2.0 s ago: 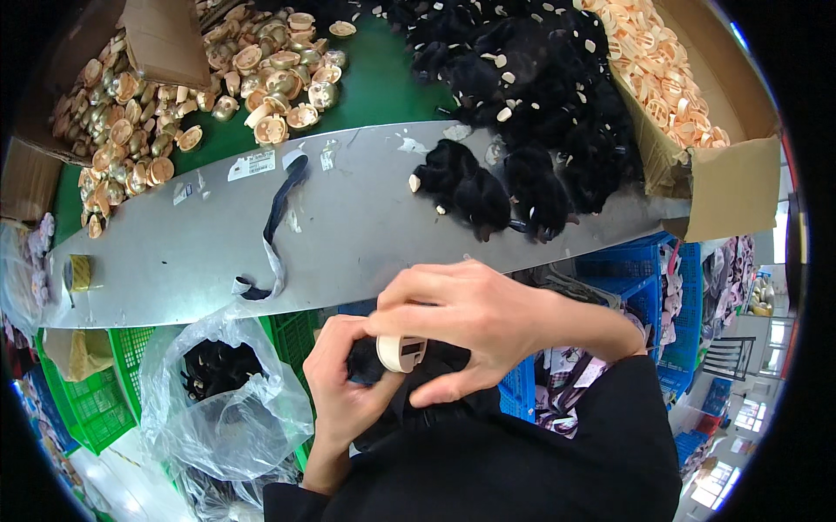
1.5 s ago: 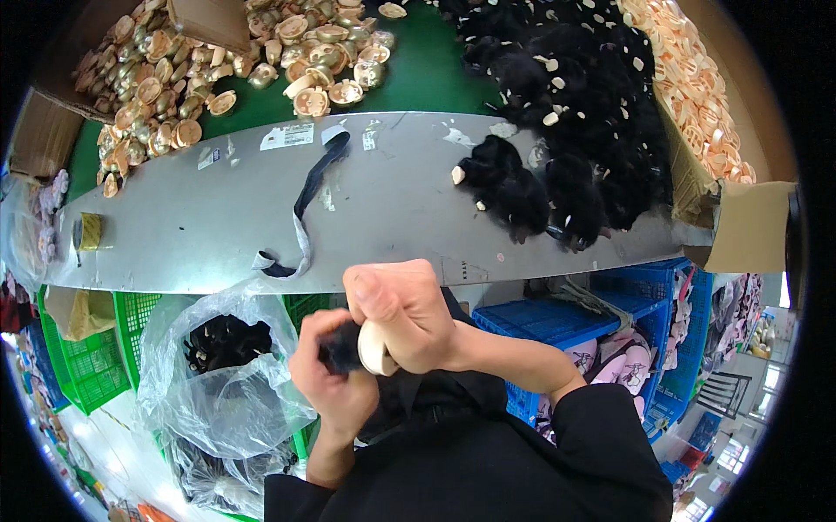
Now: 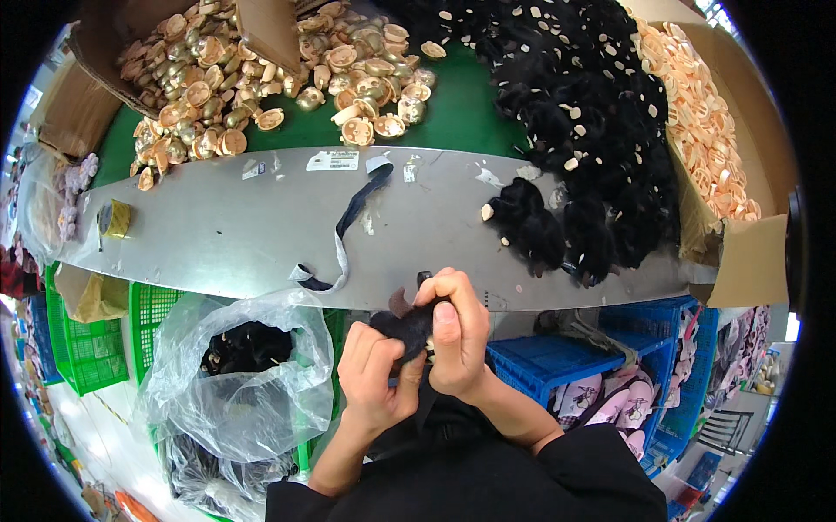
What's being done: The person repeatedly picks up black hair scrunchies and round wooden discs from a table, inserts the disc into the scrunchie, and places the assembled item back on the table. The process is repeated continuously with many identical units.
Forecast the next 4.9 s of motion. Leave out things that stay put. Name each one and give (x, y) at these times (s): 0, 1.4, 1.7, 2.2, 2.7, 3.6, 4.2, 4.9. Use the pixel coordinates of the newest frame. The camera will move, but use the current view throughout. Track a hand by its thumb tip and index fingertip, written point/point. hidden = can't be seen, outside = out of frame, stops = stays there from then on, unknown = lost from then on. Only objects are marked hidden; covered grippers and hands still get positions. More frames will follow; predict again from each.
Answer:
black furry plush piece: (526, 224) (526, 224) (526, 224) (526, 224) (462, 323) (396, 337) (386, 342) (399, 360)
round gold and beige disc: hidden (341, 111) (454, 72) hidden hidden (460, 332) (449, 332) (465, 343)
left hand: (421, 348)/(403, 354) (256, 336)/(239, 320) (265, 367)/(257, 348) (399, 363)/(409, 361) (440, 339)/(443, 316) (345, 313)/(377, 288) (365, 339)/(372, 308) (412, 394)/(403, 337)
right hand: (441, 306)/(424, 301) (342, 115)/(360, 104) (435, 83)/(449, 67) (559, 234)/(565, 229) (491, 312)/(488, 323) (419, 327)/(427, 331) (406, 331)/(419, 331) (425, 336)/(433, 334)

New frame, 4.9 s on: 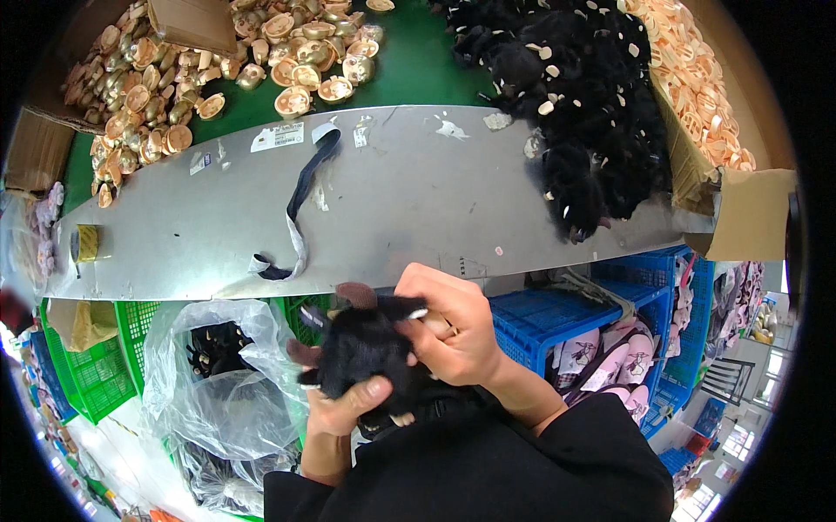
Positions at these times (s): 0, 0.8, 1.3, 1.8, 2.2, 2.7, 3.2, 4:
black furry plush piece: (362, 354) (336, 336) (342, 346) (346, 345) (345, 335) (373, 343) (388, 349) (353, 328)
round gold and beige disc: (438, 324) (423, 306) (424, 326) (406, 328) (383, 318) (427, 329) (430, 307) (404, 315)
left hand: (384, 387)/(369, 322) (334, 326)/(318, 287) (342, 336)/(335, 306) (351, 336)/(346, 315) (343, 335)/(334, 309) (370, 337)/(369, 312) (373, 364)/(363, 291) (368, 337)/(354, 304)
right hand: (391, 321)/(400, 317) (423, 313)/(409, 292) (398, 332)/(389, 297) (379, 328)/(385, 298) (369, 351)/(362, 281) (377, 359)/(397, 302) (402, 327)/(398, 292) (401, 325)/(389, 292)

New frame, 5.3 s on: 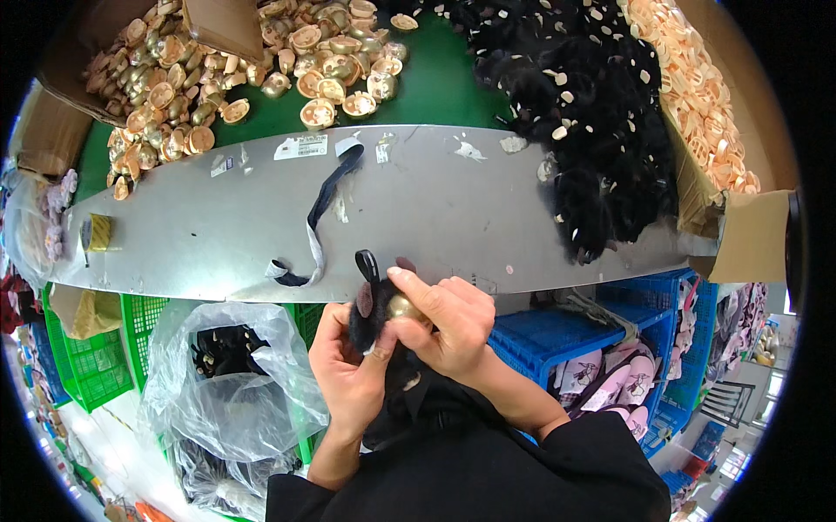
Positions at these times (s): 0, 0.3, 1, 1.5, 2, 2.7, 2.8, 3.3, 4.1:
black furry plush piece: (380, 326) (390, 330) (395, 341) (393, 340) (388, 357) (388, 335) (388, 327) (407, 344) (345, 335)
round gold and beige disc: (408, 312) (421, 328) (422, 354) (423, 352) (400, 374) hidden hidden hidden hidden
left hand: (394, 327)/(372, 321) (404, 336)/(383, 320) (398, 353)/(392, 328) (390, 367)/(394, 323) (376, 374)/(370, 343) (395, 351)/(379, 331) (392, 338)/(376, 325) (416, 364)/(395, 336) (350, 335)/(326, 333)
right hand: (390, 318)/(399, 274) (433, 341)/(415, 280) (433, 377)/(404, 322) (435, 370)/(419, 301) (383, 406)/(397, 345) (394, 343)/(408, 315) (394, 326)/(403, 282) (415, 358)/(432, 325) (339, 327)/(361, 323)

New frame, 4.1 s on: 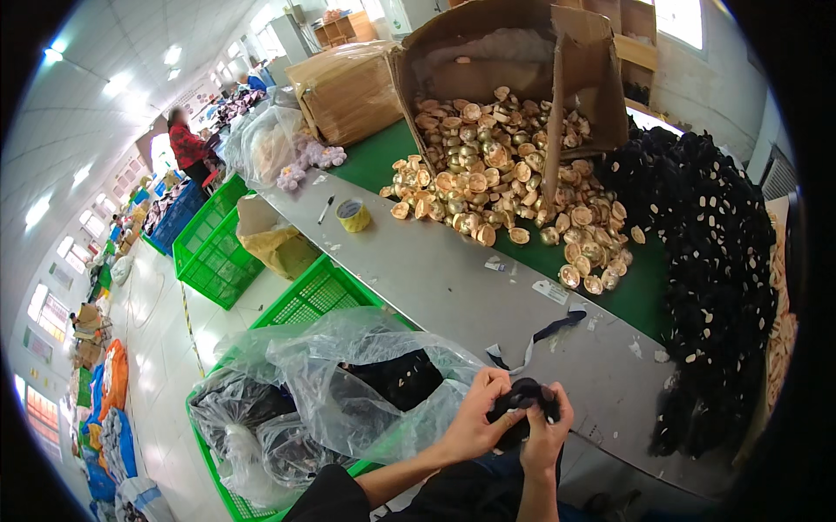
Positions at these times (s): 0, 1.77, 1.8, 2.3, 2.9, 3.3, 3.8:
black furry plush piece: (522, 407) (541, 400) (537, 400) (504, 389) (499, 398) (516, 409) (532, 420)
left hand: (524, 409)/(512, 400) (532, 404)/(529, 390) (528, 404)/(525, 391) (508, 392)/(499, 390) (507, 412)/(497, 391) (512, 428)/(511, 402) (523, 430)/(524, 404)
right hand: (525, 400)/(536, 405) (544, 409)/(555, 399) (539, 408)/(550, 398) (513, 404)/(523, 394) (510, 419)/(517, 406) (543, 411)/(545, 403) (528, 430)/(542, 393)

